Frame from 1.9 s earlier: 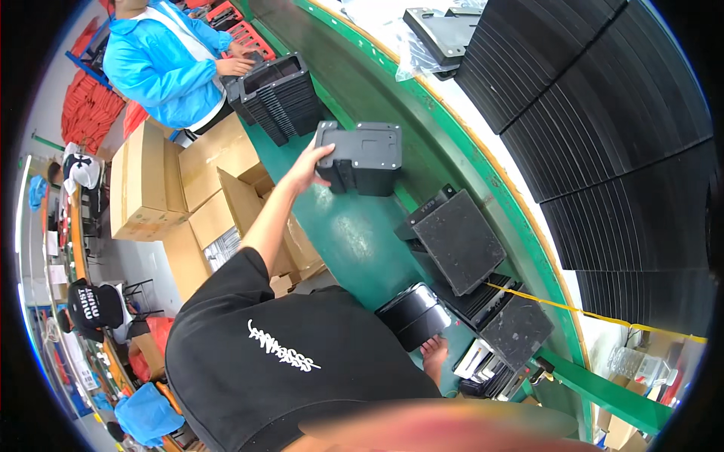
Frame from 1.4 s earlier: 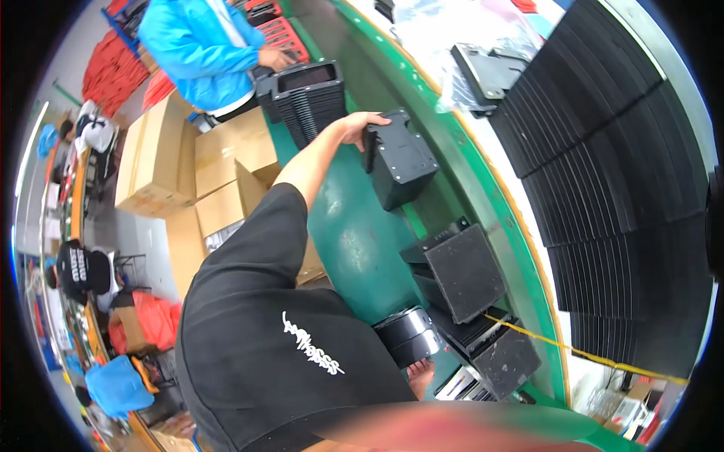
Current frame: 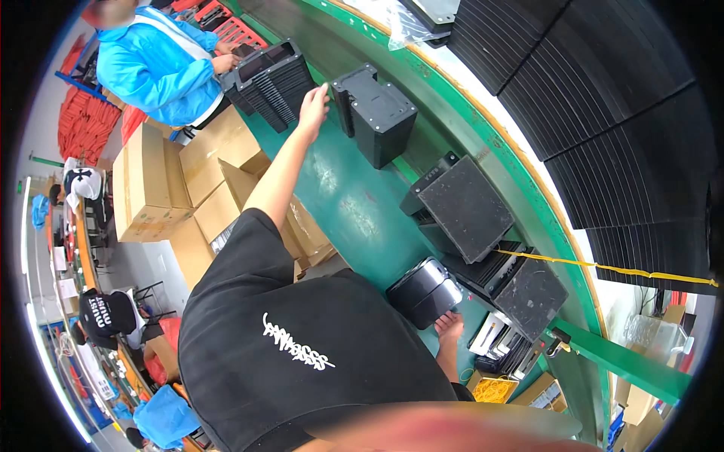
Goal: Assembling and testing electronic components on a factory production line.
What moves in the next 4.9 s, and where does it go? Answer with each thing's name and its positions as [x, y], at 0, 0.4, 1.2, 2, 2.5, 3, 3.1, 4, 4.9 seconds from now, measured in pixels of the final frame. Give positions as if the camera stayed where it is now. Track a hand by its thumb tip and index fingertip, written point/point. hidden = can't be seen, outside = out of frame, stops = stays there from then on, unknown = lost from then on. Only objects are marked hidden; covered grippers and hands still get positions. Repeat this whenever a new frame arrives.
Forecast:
left hand: [326, 87]/[326, 91] [338, 203]/[338, 201] [316, 253]/[312, 244] [278, 189]/[274, 182] [228, 129]/[223, 123] [186, 97]/[181, 103] [190, 98]/[186, 102] [230, 99]/[219, 99] [295, 120]/[285, 104]

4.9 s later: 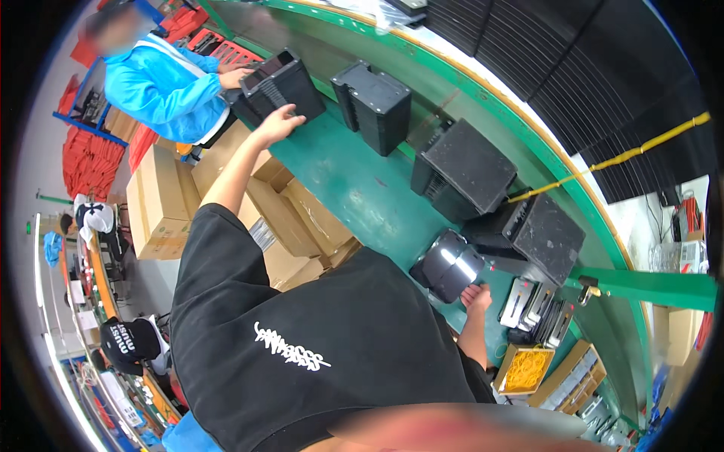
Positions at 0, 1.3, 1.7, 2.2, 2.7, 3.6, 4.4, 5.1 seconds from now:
left hand: [304, 119]/[293, 107] [373, 270]/[371, 254] [370, 277]/[365, 262] [370, 277]/[366, 261] [370, 286]/[367, 271] [389, 284]/[389, 270] [377, 278]/[376, 263] [342, 249]/[336, 234]
right hand: [484, 285]/[470, 286] [483, 282]/[469, 283] [484, 282]/[469, 283] [485, 283]/[469, 286] [472, 361]/[469, 368] [455, 389]/[460, 397] [461, 383]/[464, 391] [492, 318]/[485, 323]

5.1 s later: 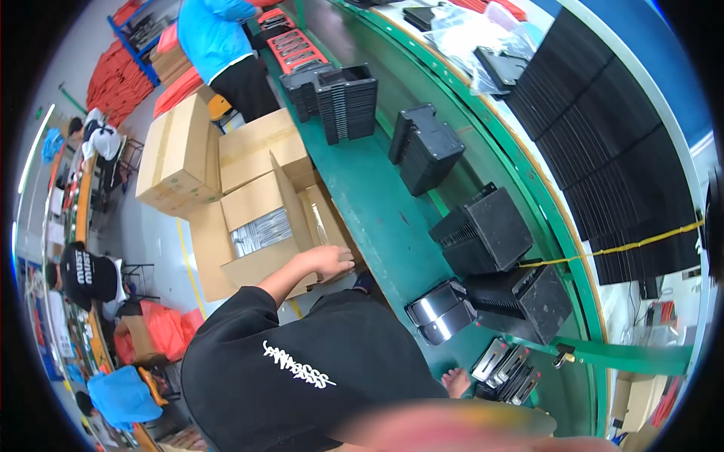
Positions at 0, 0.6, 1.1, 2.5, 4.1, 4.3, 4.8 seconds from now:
red compartment tray: hidden hidden [302, 84] [240, 233] [367, 220] [383, 224] [387, 225]
red compartment tray: hidden hidden [329, 118] [235, 170] [262, 234] stops
left hand: [352, 266]/[347, 251] [297, 185]/[293, 174] [269, 119]/[239, 96] [216, 247]/[225, 239] [350, 224]/[345, 220] [367, 233]/[358, 219] [435, 303]/[431, 285]
right hand: [463, 367]/[455, 371] [472, 368]/[453, 367] [473, 365]/[454, 364] [466, 367]/[450, 367] [464, 369]/[448, 367] [458, 356]/[456, 354] [437, 323]/[453, 323]

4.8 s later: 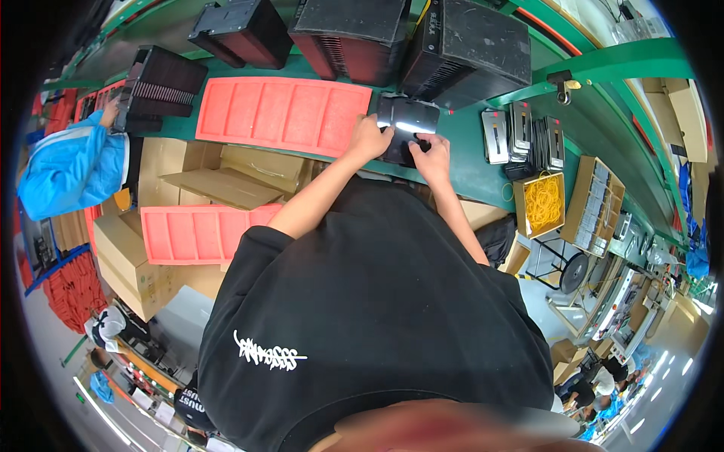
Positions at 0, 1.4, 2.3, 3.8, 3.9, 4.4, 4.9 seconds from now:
small bunch of glossy black phone panels: [405, 124] [332, 124] [211, 110] [202, 110] stops
stack of glossy black phone panels: [425, 122] [425, 122] [425, 122] [448, 146] [453, 150] [292, 99] [275, 158]
left hand: [391, 129]/[374, 117] [327, 129]/[327, 125] [209, 111]/[200, 103] [387, 134]/[363, 105] [391, 131]/[360, 101] [300, 120]/[302, 97] [245, 151]/[309, 136]
right hand: [411, 145]/[427, 132] [334, 138]/[342, 126] [456, 147]/[465, 143] [447, 147]/[447, 140] [453, 153]/[456, 141] [299, 134]/[329, 90] [283, 123]/[257, 117]

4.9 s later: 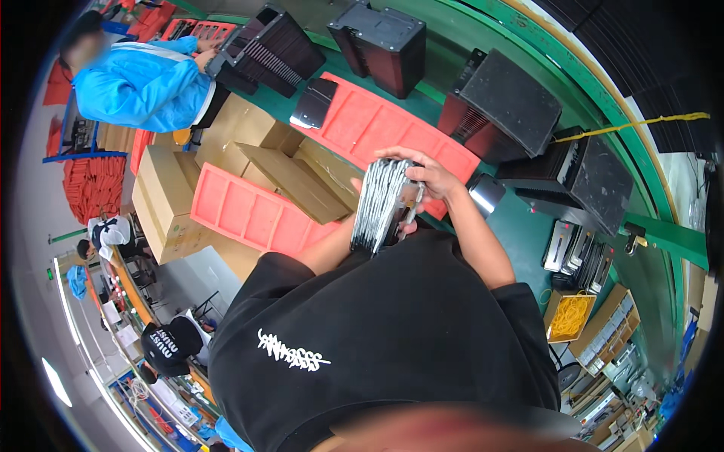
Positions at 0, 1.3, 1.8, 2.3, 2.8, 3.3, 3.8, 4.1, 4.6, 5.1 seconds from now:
stack of glossy black phone panels: [385, 205] [332, 110] [336, 111] [337, 111] [330, 109] stops
stack of glossy black phone panels: [485, 195] [485, 195] [485, 195] [485, 195] [473, 201] [470, 203] [383, 147] [379, 132] [378, 132] [372, 130]
left hand: [347, 173]/[416, 191] [341, 117]/[318, 97] [353, 122]/[314, 86] [353, 122]/[318, 85] [455, 189]/[456, 189] [466, 198]/[466, 196] [378, 133]/[390, 139] [377, 112]/[380, 122] [382, 115]/[371, 122] [377, 124]/[362, 117]
right hand: [405, 175]/[377, 151] [443, 171]/[427, 170] [444, 179]/[427, 179] [485, 201]/[480, 196] [483, 204]/[484, 209] [462, 202]/[471, 203] [371, 161]/[401, 152] [362, 144]/[395, 143] [359, 137]/[394, 135] [357, 142]/[394, 124]

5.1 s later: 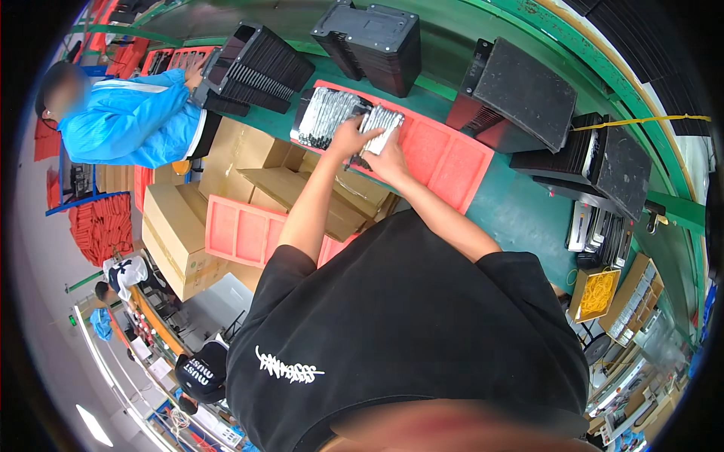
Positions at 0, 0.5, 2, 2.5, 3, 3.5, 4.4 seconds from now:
red compartment tray: [266, 237] [266, 237] [284, 245] [273, 238] stops
left hand: [381, 129]/[364, 122] [357, 112]/[337, 94] [303, 276]/[292, 271] [275, 252]/[249, 254] [327, 165]/[305, 157] [378, 121]/[362, 90] [535, 65]/[520, 46]
right hand: [364, 150]/[399, 125] [375, 164]/[389, 134] [424, 187]/[419, 183] [427, 184]/[422, 179] [480, 194]/[481, 184] [488, 182]/[488, 172] [518, 119]/[497, 107]

